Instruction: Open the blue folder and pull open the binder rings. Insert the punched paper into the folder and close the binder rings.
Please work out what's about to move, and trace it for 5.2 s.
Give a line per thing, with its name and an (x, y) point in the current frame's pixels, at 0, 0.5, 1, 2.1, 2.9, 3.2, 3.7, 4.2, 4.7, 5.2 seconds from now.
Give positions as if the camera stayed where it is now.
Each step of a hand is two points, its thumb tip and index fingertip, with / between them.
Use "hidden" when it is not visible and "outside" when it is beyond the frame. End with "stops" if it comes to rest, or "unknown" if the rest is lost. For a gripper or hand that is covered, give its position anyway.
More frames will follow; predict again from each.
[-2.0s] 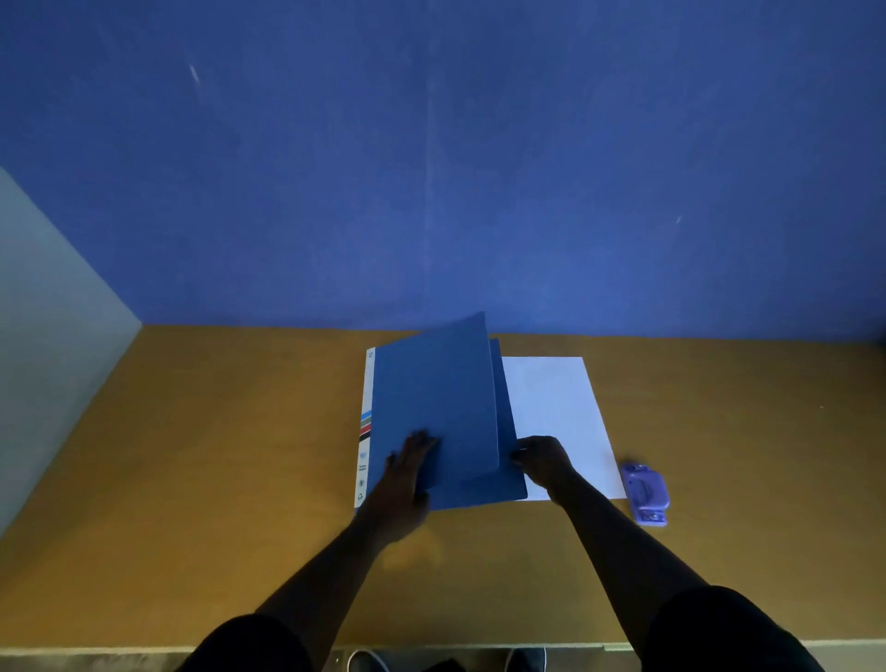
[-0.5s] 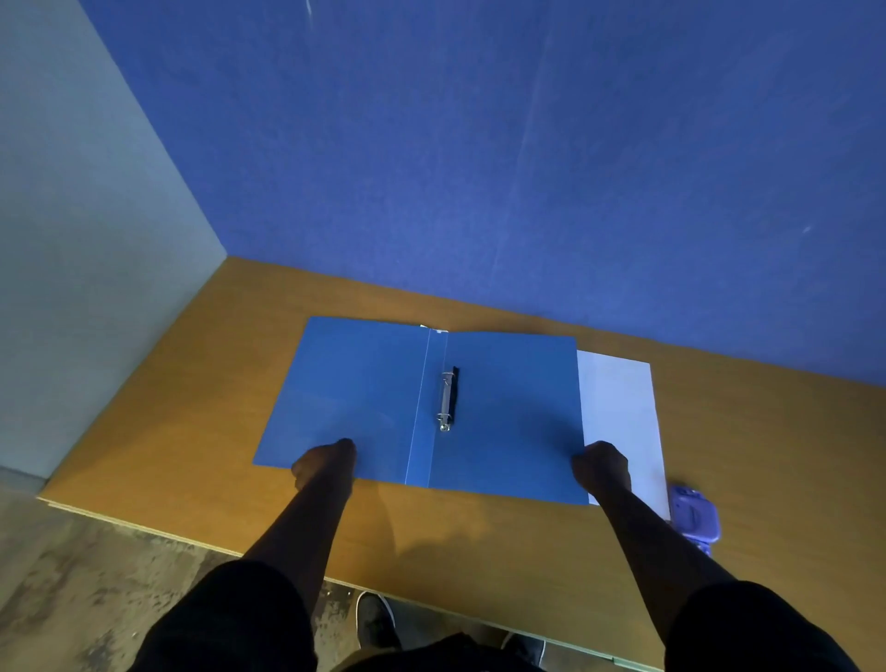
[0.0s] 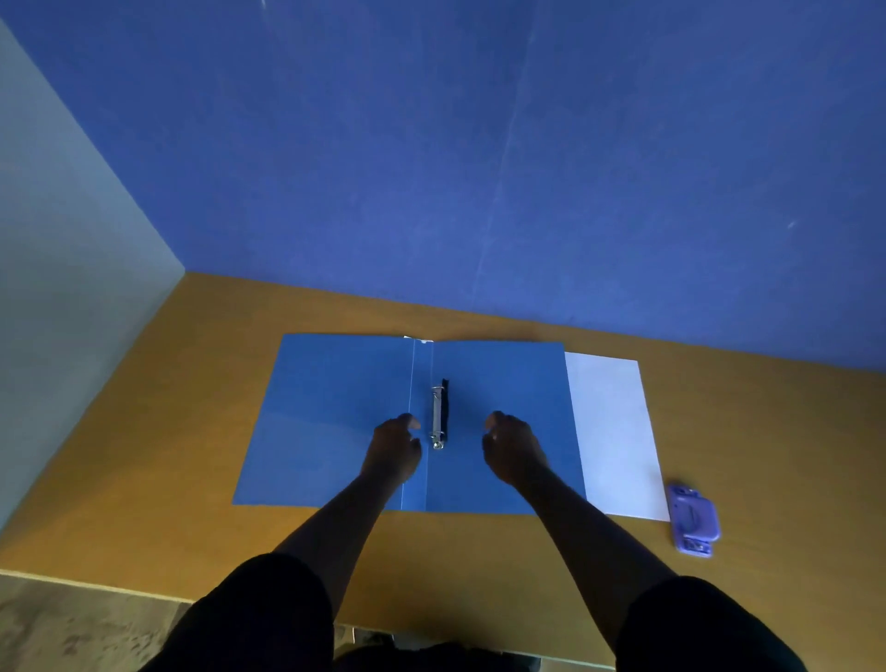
left hand: (409, 440)/(416, 426) (430, 432)/(432, 434) (426, 436)/(431, 434) (423, 444)/(429, 432) (423, 440)/(424, 420) (428, 421)/(422, 429) (425, 434)/(431, 437) (419, 437)/(430, 436) (514, 430)/(523, 428) (567, 462)/(571, 451)
right hand: (489, 433)/(488, 426) (447, 419)/(451, 425) (439, 425)/(446, 425) (445, 423)/(444, 421) (443, 411)/(435, 413) (448, 427)/(435, 430) (450, 435)/(440, 437) (459, 437)/(449, 439) (621, 447)/(608, 438) (667, 452)/(668, 443)

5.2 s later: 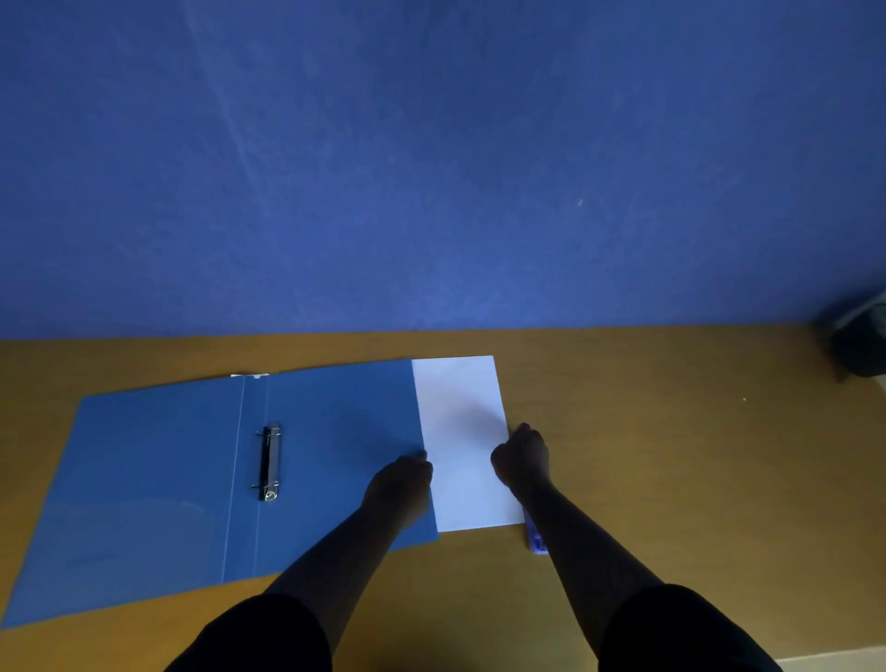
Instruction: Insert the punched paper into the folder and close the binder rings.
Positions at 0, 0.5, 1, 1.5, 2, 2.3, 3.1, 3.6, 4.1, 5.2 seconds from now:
white punched paper sheets: (462, 438) (466, 439) (465, 439) (465, 437) (483, 429) (493, 426) (340, 459) (321, 459) (326, 458) (333, 453)
left hand: (411, 485)/(421, 469) (413, 485)/(429, 452) (417, 487)/(427, 450) (417, 488)/(429, 450) (416, 481)/(427, 448) (419, 448)/(421, 434) (268, 506)/(266, 504) (244, 510)/(264, 469) (257, 508)/(268, 466) (269, 493)/(276, 462)
right hand: (512, 452)/(517, 440) (492, 435)/(495, 437) (496, 431)/(509, 434) (480, 433)/(485, 413) (524, 426)/(518, 401) (536, 422)/(539, 392) (375, 458)/(382, 423) (348, 454)/(359, 429) (357, 453)/(364, 427) (366, 447)/(368, 424)

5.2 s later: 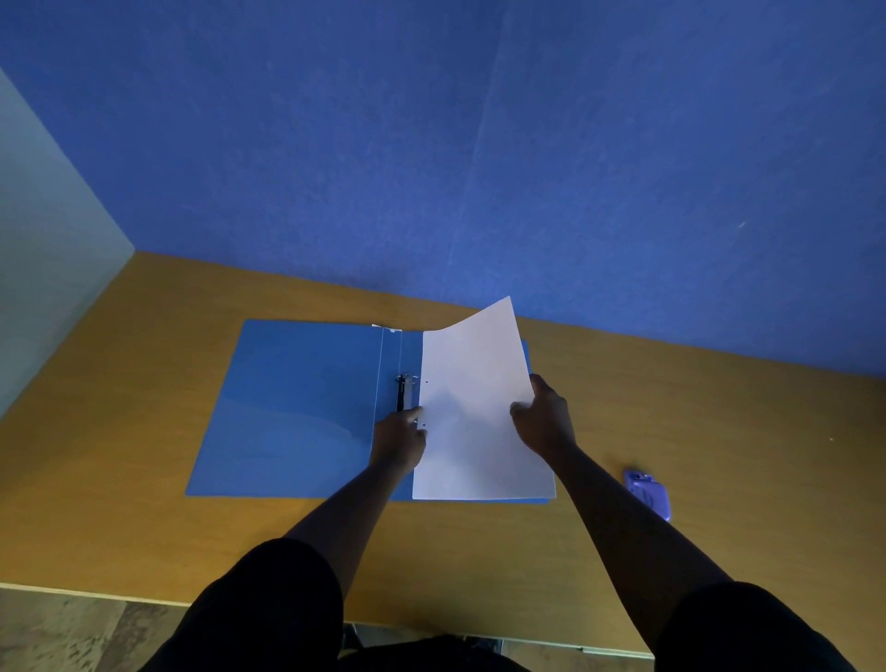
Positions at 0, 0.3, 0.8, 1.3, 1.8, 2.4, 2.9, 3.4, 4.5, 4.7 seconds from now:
blue ring binder folder: (371, 407) (371, 407) (371, 407) (371, 407) (371, 407) (371, 407) (371, 407) (383, 404) (385, 395) (384, 397)
left hand: (417, 429)/(418, 406) (413, 430)/(415, 401) (402, 423)/(407, 403) (405, 426)/(415, 415) (417, 406)/(421, 380) (419, 406)/(425, 388) (385, 421)/(395, 425) (392, 422)/(396, 422) (413, 418)/(405, 429) (420, 418)/(419, 410)
right hand: (520, 404)/(518, 385) (526, 405)/(525, 385) (509, 397)/(508, 379) (508, 395)/(513, 376) (502, 393)/(507, 376) (507, 404)/(510, 388) (520, 413)/(521, 399) (423, 423)/(416, 427) (429, 412)/(426, 415) (426, 404)/(427, 389)

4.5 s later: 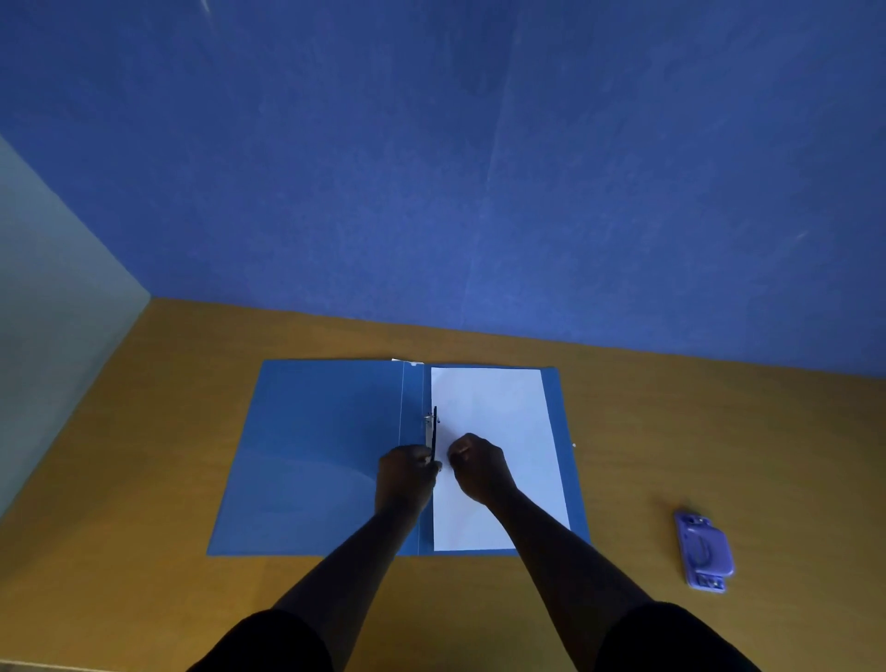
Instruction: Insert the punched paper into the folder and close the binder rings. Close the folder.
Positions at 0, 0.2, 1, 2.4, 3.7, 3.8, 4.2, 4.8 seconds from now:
left hand: (439, 466)/(431, 480) (446, 466)/(445, 455) (441, 517)/(419, 463) (533, 524)/(502, 483) (468, 495)/(474, 510) (481, 472)/(475, 517) (438, 494)/(442, 505) (420, 491)/(422, 501)
right hand: (456, 456)/(452, 460) (451, 450)/(452, 431) (455, 509)/(463, 462) (541, 489)/(537, 485) (513, 495)/(514, 483) (492, 502)/(495, 487) (541, 510)/(539, 491) (551, 529)/(568, 514)

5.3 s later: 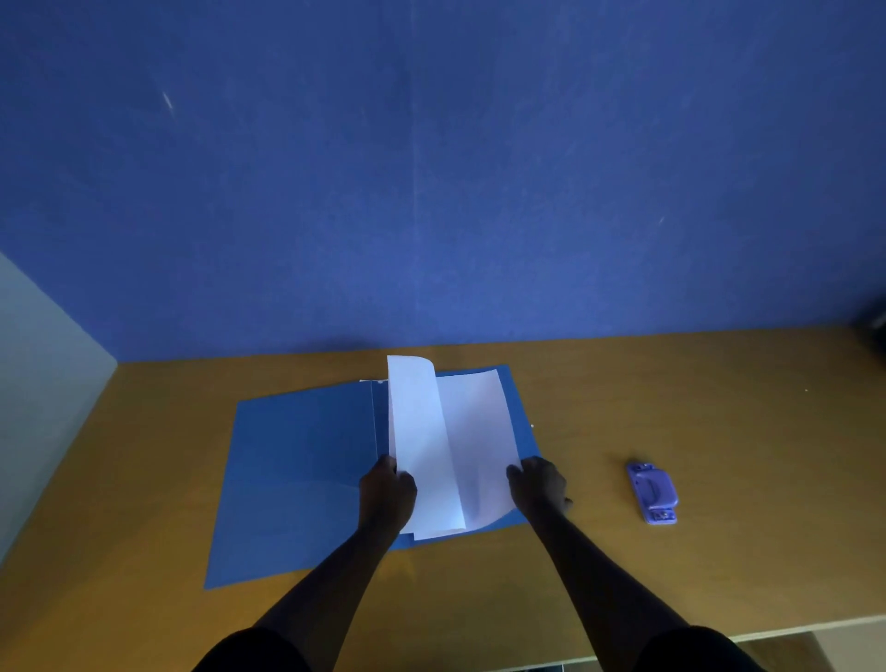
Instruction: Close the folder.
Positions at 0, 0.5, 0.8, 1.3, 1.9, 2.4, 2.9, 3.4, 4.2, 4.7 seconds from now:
blue ring binder folder: (371, 454) (371, 454) (371, 454) (371, 454) (371, 454) (371, 454) (371, 454) (384, 460) (443, 419) (466, 441)
left hand: (399, 478)/(401, 473) (421, 474)/(437, 460) (447, 448)/(438, 474) (421, 468)/(421, 476) (480, 466)/(462, 464) (440, 528)/(423, 492) (396, 537)/(366, 525) (354, 538)/(337, 562) (419, 529)/(428, 518) (469, 535)/(459, 516)
right hand: (517, 470)/(514, 479) (465, 465)/(492, 475) (455, 470)/(484, 475) (522, 467)/(519, 457) (533, 435)/(532, 469) (534, 473)/(535, 480) (518, 490)/(517, 451) (501, 520)/(483, 471) (504, 500)/(498, 473) (540, 461)/(549, 474)

